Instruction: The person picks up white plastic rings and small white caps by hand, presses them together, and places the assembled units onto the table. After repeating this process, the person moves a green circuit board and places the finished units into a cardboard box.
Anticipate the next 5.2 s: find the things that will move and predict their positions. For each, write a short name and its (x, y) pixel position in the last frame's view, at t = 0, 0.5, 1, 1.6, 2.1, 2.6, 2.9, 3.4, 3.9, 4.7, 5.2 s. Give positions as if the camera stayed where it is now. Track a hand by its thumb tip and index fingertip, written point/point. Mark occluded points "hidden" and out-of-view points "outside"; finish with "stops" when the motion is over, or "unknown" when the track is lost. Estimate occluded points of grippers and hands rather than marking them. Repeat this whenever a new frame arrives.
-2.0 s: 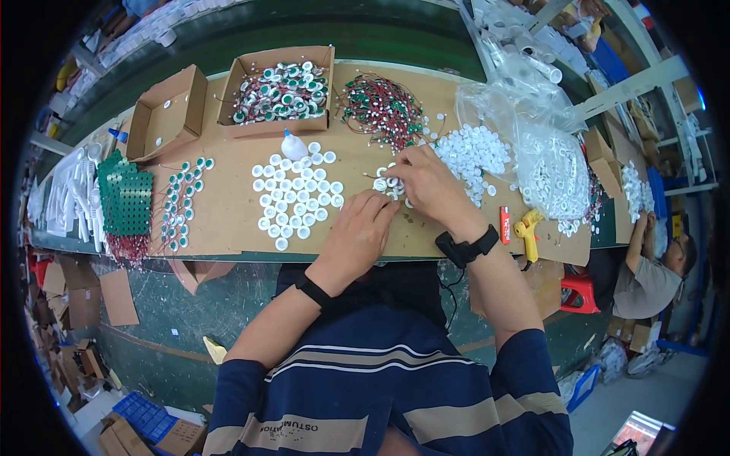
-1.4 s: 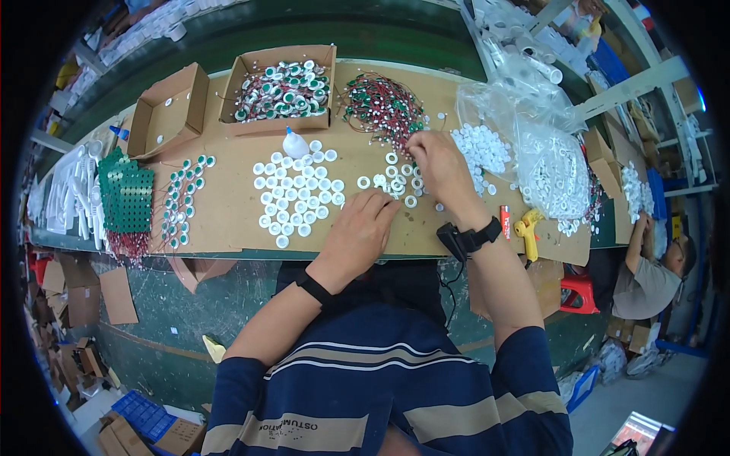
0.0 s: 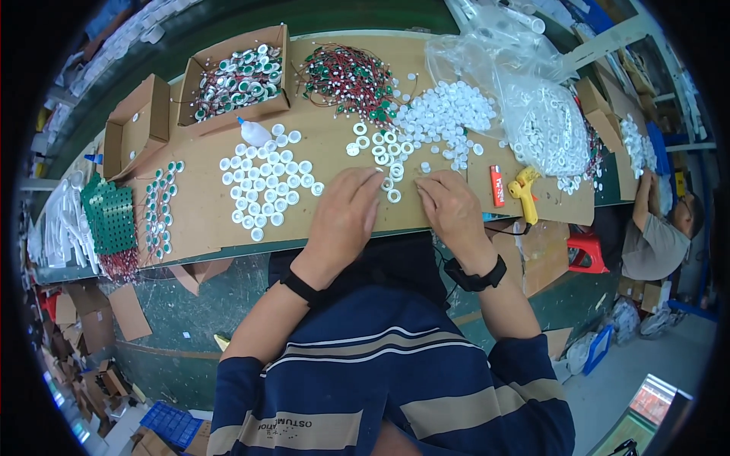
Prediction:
white plastic ring: (387, 185) (368, 201) hidden hidden (378, 209) (370, 215) (356, 204) (367, 205) (372, 207) (359, 207) (359, 208)
small white cap: hidden hidden hidden hidden hidden hidden hidden (402, 198) (401, 201) (374, 206) (374, 206)
left hand: (372, 203)/(382, 178) (364, 211)/(371, 183) (350, 215)/(353, 202) (363, 202)/(368, 187) (370, 216)/(372, 202) (367, 223)/(367, 207) (357, 215)/(352, 196) (368, 214)/(364, 197) (370, 218)/(372, 196) (363, 214)/(375, 187) (363, 214)/(376, 186)
right hand: (422, 193)/(420, 182) (397, 206)/(394, 197) (400, 210)/(400, 204) (405, 208)/(406, 202) (403, 208)/(406, 202) (404, 208)/(404, 200) (391, 215)/(380, 203) (408, 220)/(396, 211) (405, 210)/(406, 196) (375, 212)/(378, 202) (377, 211)/(382, 203)

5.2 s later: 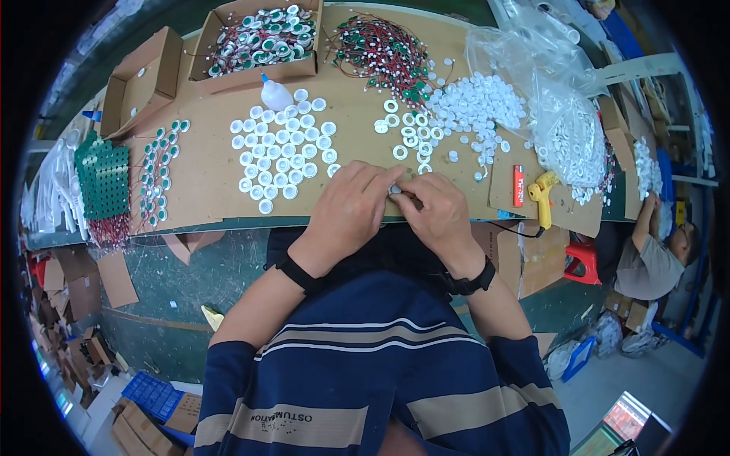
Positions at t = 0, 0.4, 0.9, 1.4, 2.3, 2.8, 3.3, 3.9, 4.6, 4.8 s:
white plastic ring: (424, 170) (424, 170) (424, 170) (424, 170) hidden hidden (400, 190) stops
small white cap: hidden hidden hidden hidden hidden hidden (422, 187) (402, 186) (397, 188) (396, 188)
left hand: (381, 196)/(400, 169) (380, 195)/(401, 169) (381, 197)/(401, 173) (363, 185)/(370, 172) (405, 200)/(413, 185) (390, 201)/(397, 187) (393, 200)/(405, 181) (388, 199)/(407, 166) stops
right hand: (395, 195)/(402, 187) (396, 195)/(401, 187) (401, 196)/(401, 186) (431, 180)/(432, 169) (456, 156)/(458, 146) (418, 184)/(419, 178) (427, 193)/(426, 181) (407, 192)/(404, 177) stops

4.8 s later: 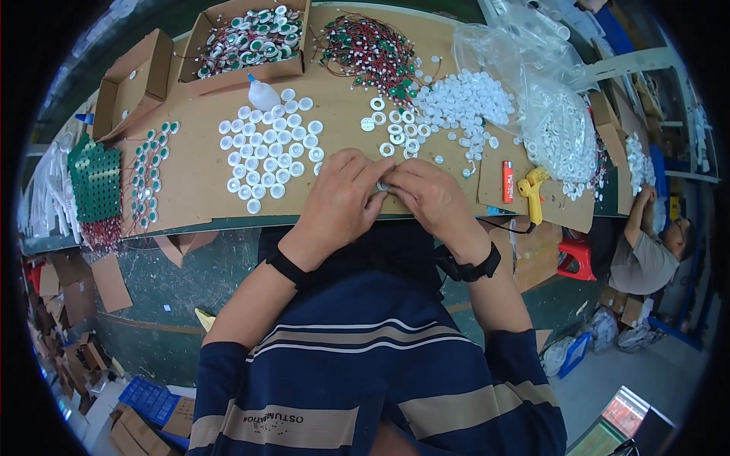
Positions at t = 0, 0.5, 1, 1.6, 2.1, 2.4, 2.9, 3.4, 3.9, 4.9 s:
white plastic ring: (387, 149) (387, 149) (387, 149) (386, 162) (385, 173) (385, 179) (383, 178) (381, 180) (382, 179) hidden
small white cap: (439, 160) (439, 160) (438, 160) (431, 162) (412, 184) (411, 183) (389, 175) (384, 179) (383, 179) hidden
left hand: (375, 197)/(392, 160) (375, 195)/(391, 160) (370, 196)/(381, 182) (385, 178)/(395, 160) (378, 194)/(393, 177) (375, 188)/(394, 162) (374, 186)/(394, 152) (373, 187)/(394, 152) (374, 187)/(394, 153) (369, 158)/(374, 141)
right hand: (393, 190)/(387, 177) (397, 193)/(383, 180) (439, 167)/(440, 154) (434, 161)/(436, 154) (418, 185)/(415, 175) (415, 189)/(413, 177) (393, 181)/(392, 168) (390, 183)/(389, 172) (393, 189)/(386, 178) (466, 171)/(471, 164)

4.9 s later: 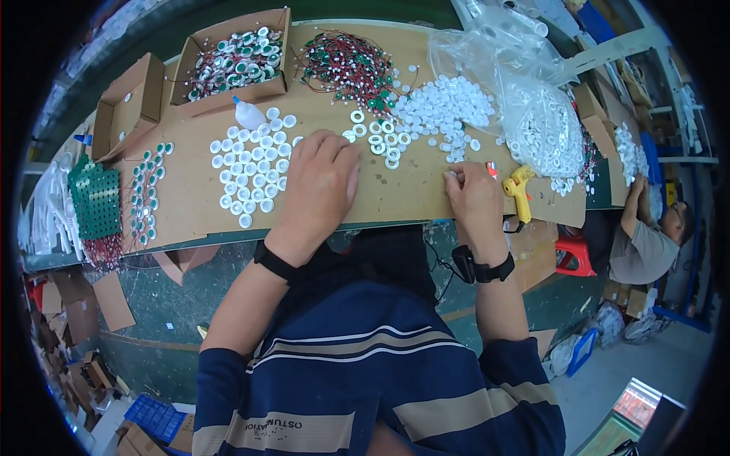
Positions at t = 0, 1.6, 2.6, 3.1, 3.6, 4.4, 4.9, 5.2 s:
left hand: (352, 169)/(356, 153) (357, 187)/(370, 174) (359, 188)/(370, 173) (354, 186)/(369, 154) (349, 186)/(361, 154) (334, 185)/(342, 153) stops
right hand: (450, 175)/(455, 168) (385, 192)/(382, 180) (556, 203)/(557, 201) (450, 201)/(451, 187) (393, 204)/(393, 197) (379, 206)/(383, 200) stops

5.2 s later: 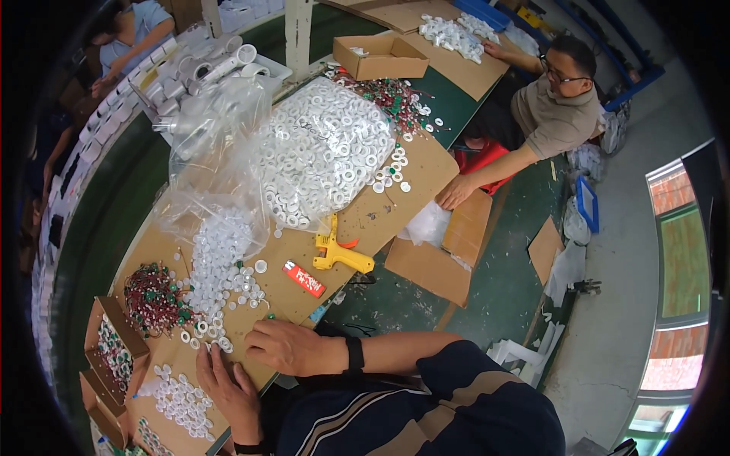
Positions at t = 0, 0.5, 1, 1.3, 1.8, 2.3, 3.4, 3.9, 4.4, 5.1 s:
white plastic ring: hidden hidden (219, 344) (224, 343) (238, 364) (235, 362) (240, 366) (240, 367) (245, 363) (245, 364)
small white cap: hidden hidden hidden (262, 343) (261, 348) (257, 355) (254, 356) (239, 368) stops
left hand: (232, 367)/(211, 344) (226, 360)/(220, 344) (228, 358)/(213, 343) (227, 352)/(216, 338) (241, 371)/(234, 367) (243, 370)/(230, 361) (245, 372)/(229, 356) stops
right hand: (263, 362)/(262, 356) (267, 349)/(259, 346) (270, 343)/(258, 338) (273, 340)/(262, 333) (273, 342)/(261, 338) (270, 348)/(256, 345) (267, 349)/(257, 343) (251, 361)/(241, 356) stops

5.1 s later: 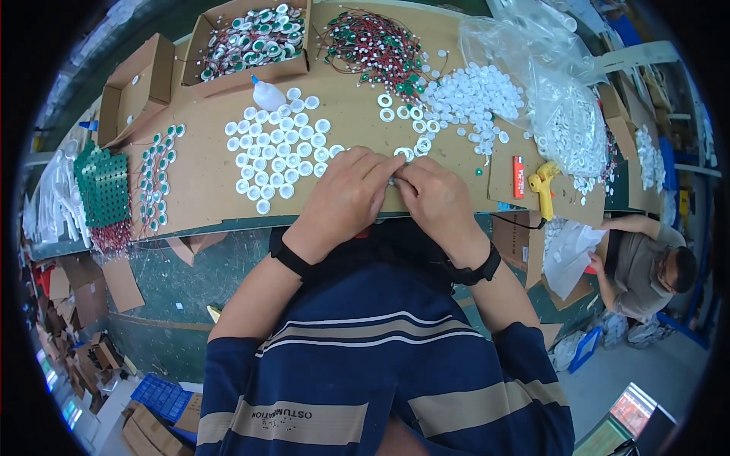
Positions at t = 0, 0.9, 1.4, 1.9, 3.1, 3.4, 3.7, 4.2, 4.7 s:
white plastic ring: (401, 153) (401, 153) (401, 153) (401, 155) (391, 171) (388, 175) stops
small white cap: hidden hidden hidden (469, 135) (432, 171) (431, 172) (431, 172) (392, 176) (388, 179)
left hand: (384, 184)/(401, 159) (383, 187)/(397, 167) (368, 179)/(374, 168) (387, 166)/(397, 145) (385, 187)/(394, 172) (382, 187)/(396, 159) stops
right hand: (400, 180)/(398, 172) (408, 185)/(400, 174) (440, 151)/(438, 139) (470, 137)/(472, 128) (436, 180)/(433, 163) (434, 179)/(434, 164) (433, 178)/(431, 166) (398, 183)/(394, 169) (394, 182)/(388, 169)

